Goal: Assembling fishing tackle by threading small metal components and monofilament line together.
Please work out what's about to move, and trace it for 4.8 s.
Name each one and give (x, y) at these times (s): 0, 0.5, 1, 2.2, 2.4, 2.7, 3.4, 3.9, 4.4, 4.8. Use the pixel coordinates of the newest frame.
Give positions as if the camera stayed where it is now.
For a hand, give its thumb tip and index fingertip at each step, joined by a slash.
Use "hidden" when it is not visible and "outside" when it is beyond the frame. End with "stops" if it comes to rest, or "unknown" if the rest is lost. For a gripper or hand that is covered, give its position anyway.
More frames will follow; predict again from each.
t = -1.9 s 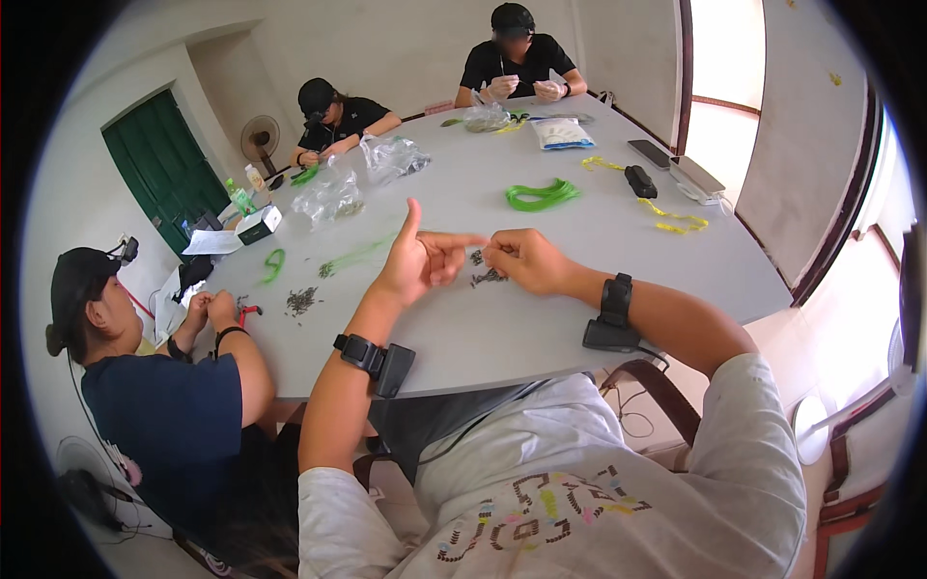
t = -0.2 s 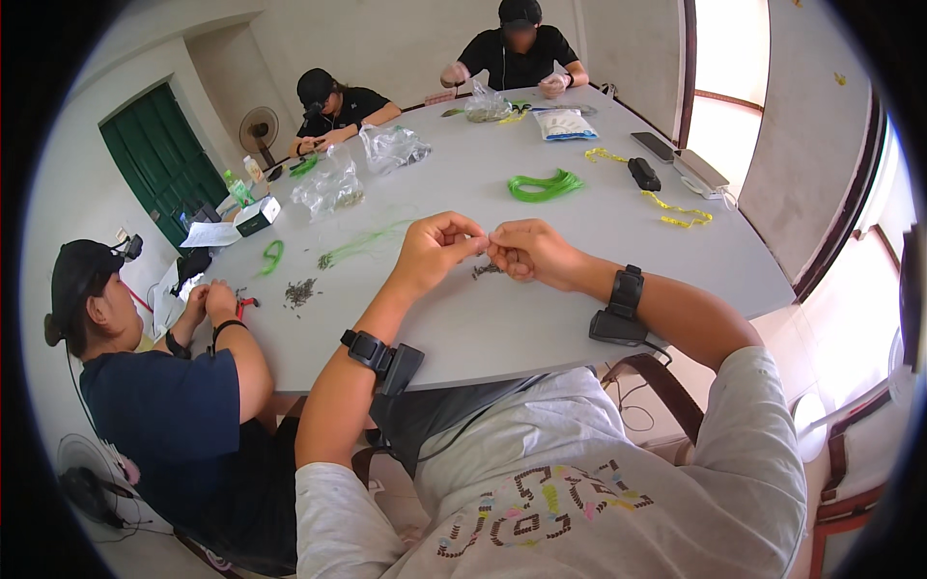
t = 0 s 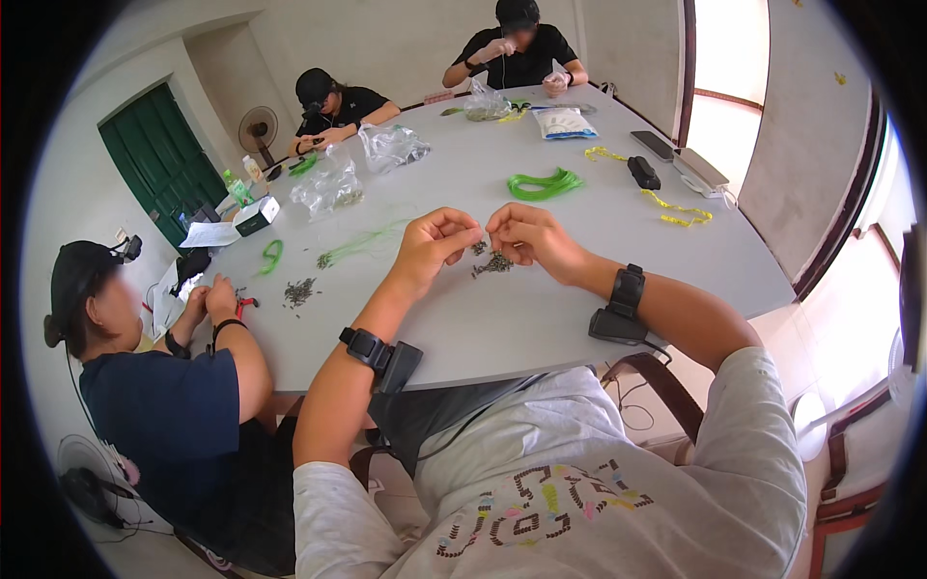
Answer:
thin green fishing line strand: (484, 234) (480, 230) (481, 233) (491, 227) (487, 220) (483, 231) (486, 240) (487, 250) stops
small metal swivel: (487, 233) hidden hidden hidden (482, 222) (480, 231) (484, 243) (487, 250) stops
left hand: (477, 233)/(475, 229) (478, 237)/(477, 229) (474, 236)/(474, 228) (476, 235)/(493, 244) (459, 216)/(480, 219) (469, 224)/(481, 223) (463, 225)/(474, 228) (475, 238)/(481, 241) (479, 242)/(485, 247) (481, 244)/(487, 248)
right hand: (506, 233)/(492, 233) (493, 249)/(477, 226) (490, 241)/(488, 230) (502, 210)/(501, 207) (500, 218)/(504, 203) (493, 234)/(503, 217) (497, 239)/(510, 222) (495, 259)/(506, 242) stops

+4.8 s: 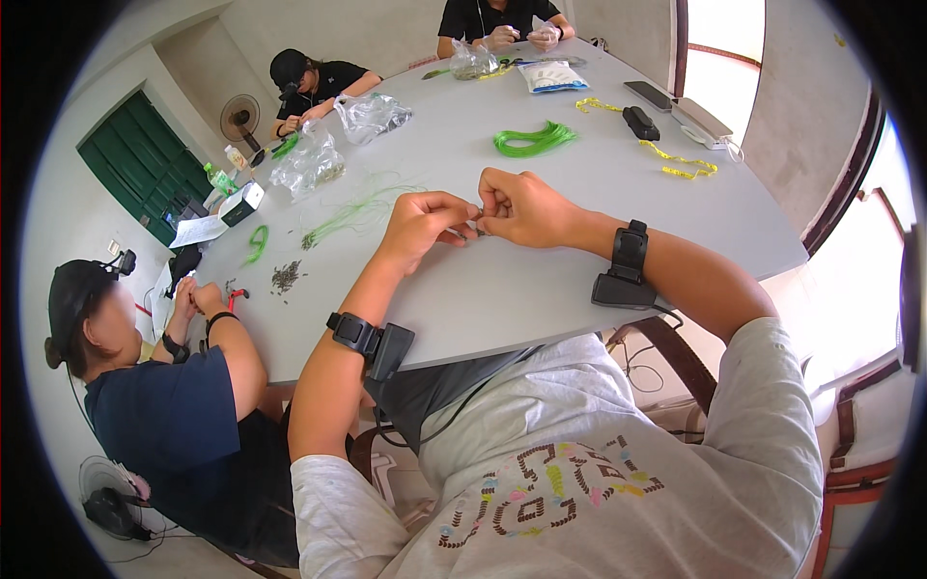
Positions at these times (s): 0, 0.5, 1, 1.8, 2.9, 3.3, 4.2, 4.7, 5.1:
thin green fishing line strand: (477, 217) (476, 217) (477, 219) (473, 206) (478, 195) (475, 201) (483, 201) (481, 199) (476, 197)
left hand: (467, 207)/(475, 211) (469, 208)/(476, 212) (470, 219)/(477, 212) (467, 201)/(468, 206) (477, 214)/(486, 189) (474, 216)/(483, 196) (477, 223)/(472, 225) stops
right hand: (487, 222)/(495, 207) (483, 223)/(494, 207) (481, 225)/(496, 207) (485, 212)/(486, 198) (488, 190)/(476, 193) (481, 188)/(475, 190) (491, 184)/(490, 181) (498, 182)/(492, 182) (488, 183)/(480, 175)

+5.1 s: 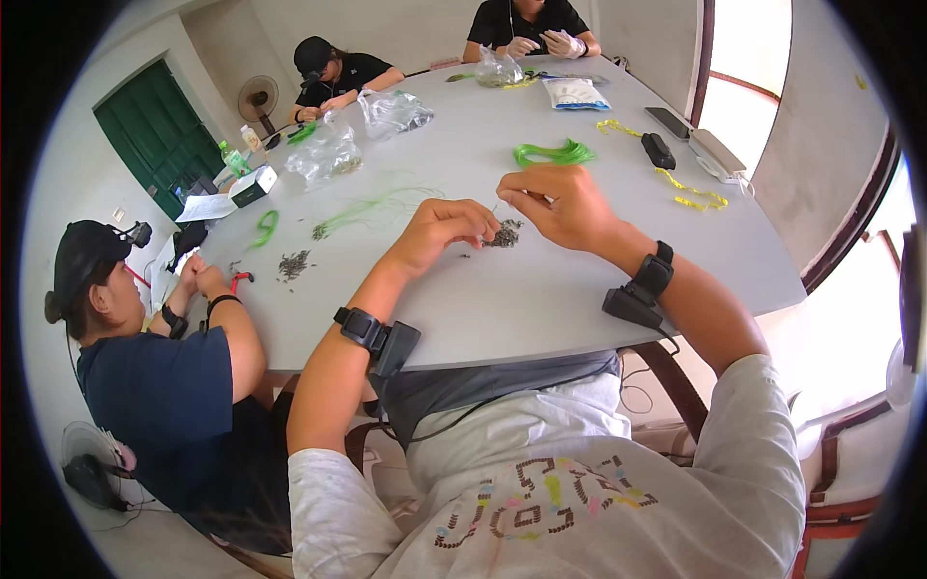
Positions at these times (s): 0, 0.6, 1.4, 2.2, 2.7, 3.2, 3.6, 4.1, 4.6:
thin green fishing line strand: (495, 207) (498, 206) (491, 212) (495, 208) (488, 203) (495, 195) (500, 188) (502, 191) (501, 217)
left hand: (476, 222)/(483, 236) (477, 224)/(484, 233) (485, 219)/(491, 227) (483, 225)/(497, 230) (480, 227)/(482, 235) (469, 217)/(483, 225) (476, 222)/(482, 231) (480, 228)/(482, 236) (467, 213)/(473, 219)
right hand: (509, 195)/(502, 186) (512, 197)/(512, 192) (513, 202)/(498, 196) (507, 199)/(495, 191) (513, 192)/(499, 182) (519, 173)/(512, 159) (530, 161)/(521, 151) (538, 152)/(525, 143) (531, 204)/(552, 219)

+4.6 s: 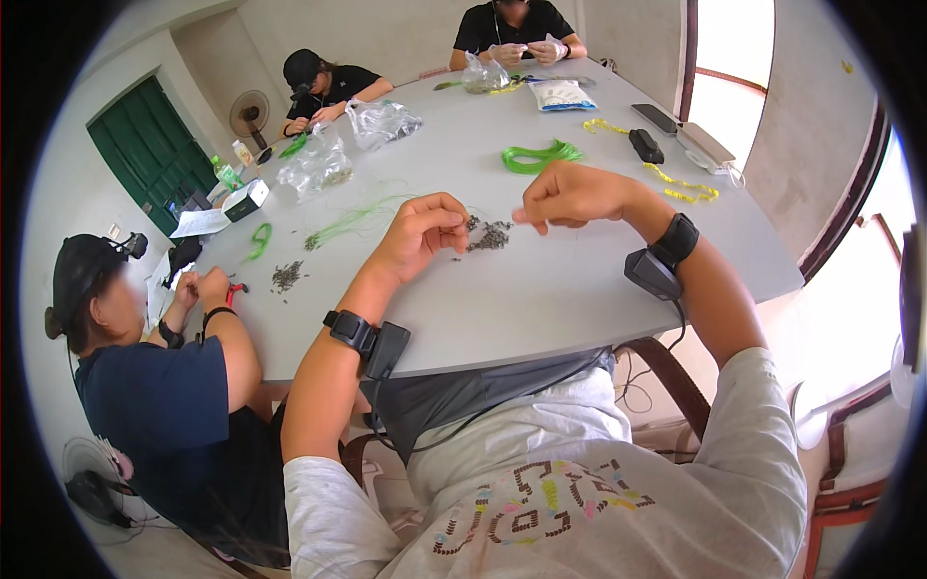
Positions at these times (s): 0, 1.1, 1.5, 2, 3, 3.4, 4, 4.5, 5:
thin green fishing line strand: (490, 219) (492, 191) (493, 192) (495, 190) (493, 186) (489, 192) (485, 200) (477, 201) (482, 190)
small metal swivel: hidden hidden hidden hidden (471, 206) (465, 202) (461, 194) (454, 189) (462, 194)
left hand: (455, 216)/(462, 221) (462, 220)/(472, 240) (458, 208)/(472, 235) (460, 212)/(473, 236) (458, 199)/(468, 222) (454, 198)/(469, 214) (447, 192)/(459, 195) (444, 186)/(451, 186) (452, 193)/(461, 196)
right hand: (519, 203)/(542, 218) (509, 166)/(525, 183) (515, 155)/(528, 174) (520, 144)/(528, 165) (525, 132)/(538, 156) (513, 149)/(522, 175) (504, 172)/(517, 198) (497, 207)/(515, 231) (515, 146)/(518, 172)

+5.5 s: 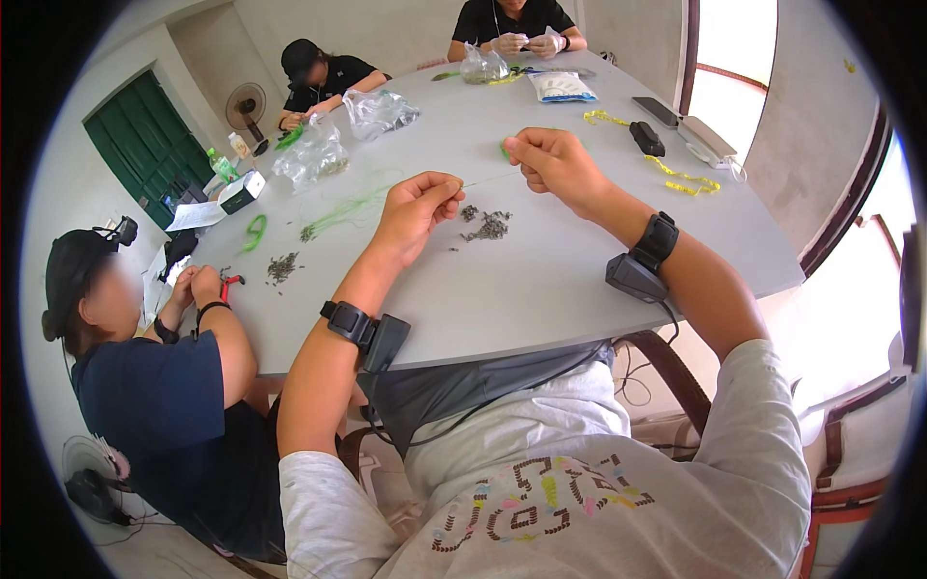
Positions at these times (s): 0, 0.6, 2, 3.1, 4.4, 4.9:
thin green fishing line strand: (484, 177) (491, 198) (491, 189) (476, 217) (474, 229) (455, 224)
left hand: (454, 182)/(461, 185) (466, 206)/(480, 221) (453, 197)/(467, 216) (456, 208)/(452, 223) (453, 223)/(447, 246) (431, 210)/(424, 236)
right hand: (506, 142)/(516, 163) (502, 153)/(507, 178) (506, 145)/(511, 169) (499, 216)/(534, 219) (493, 226)/(538, 221) (481, 233)/(520, 239)

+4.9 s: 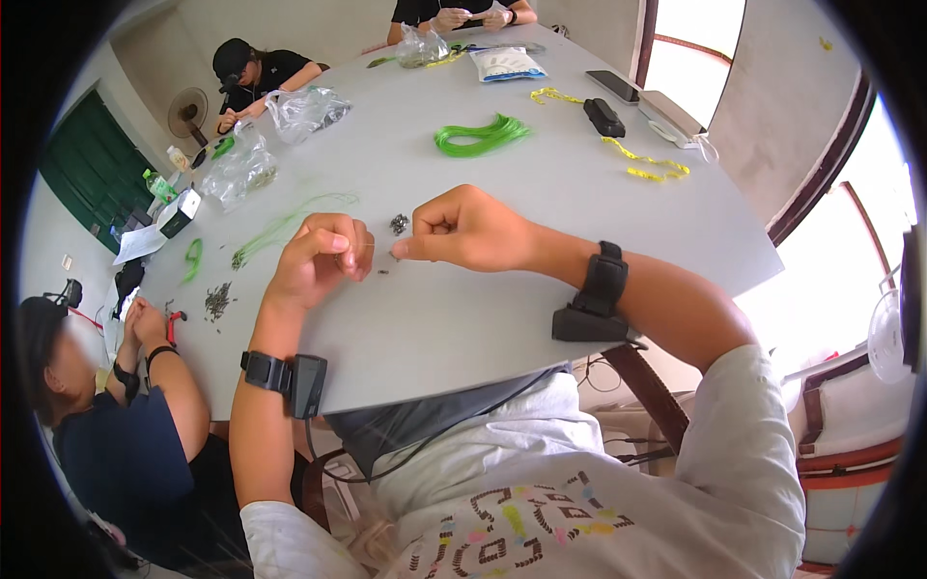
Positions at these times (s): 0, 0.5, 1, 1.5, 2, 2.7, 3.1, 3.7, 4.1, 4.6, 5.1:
thin green fishing line strand: (374, 250) (362, 268) (355, 221) (366, 231) (328, 207) (338, 206) (337, 206) (338, 201) (327, 205) (269, 239) (273, 240)
small metal swivel: hidden (374, 268) (394, 244) (383, 249) hidden hidden hidden hidden hidden (239, 261) (246, 264)
left hand: (344, 238)/(342, 266) (351, 269)/(353, 286) (385, 238)/(389, 238) (372, 239)/(373, 242) (348, 221)/(343, 225) (347, 219)/(345, 225) (343, 215)/(343, 217) (326, 209)/(326, 199) (309, 219)/(306, 209) (235, 256)/(231, 246) (247, 270)/(243, 261)
right hand: (403, 258)/(451, 258) (435, 250)/(468, 251) (458, 256)/(484, 255) (453, 207)/(473, 219) (429, 203)/(452, 207) (440, 201)/(459, 206) (436, 202)/(457, 203) (438, 202)/(455, 201) (441, 199)/(455, 198) (422, 217)/(435, 214) (428, 215)/(441, 215)

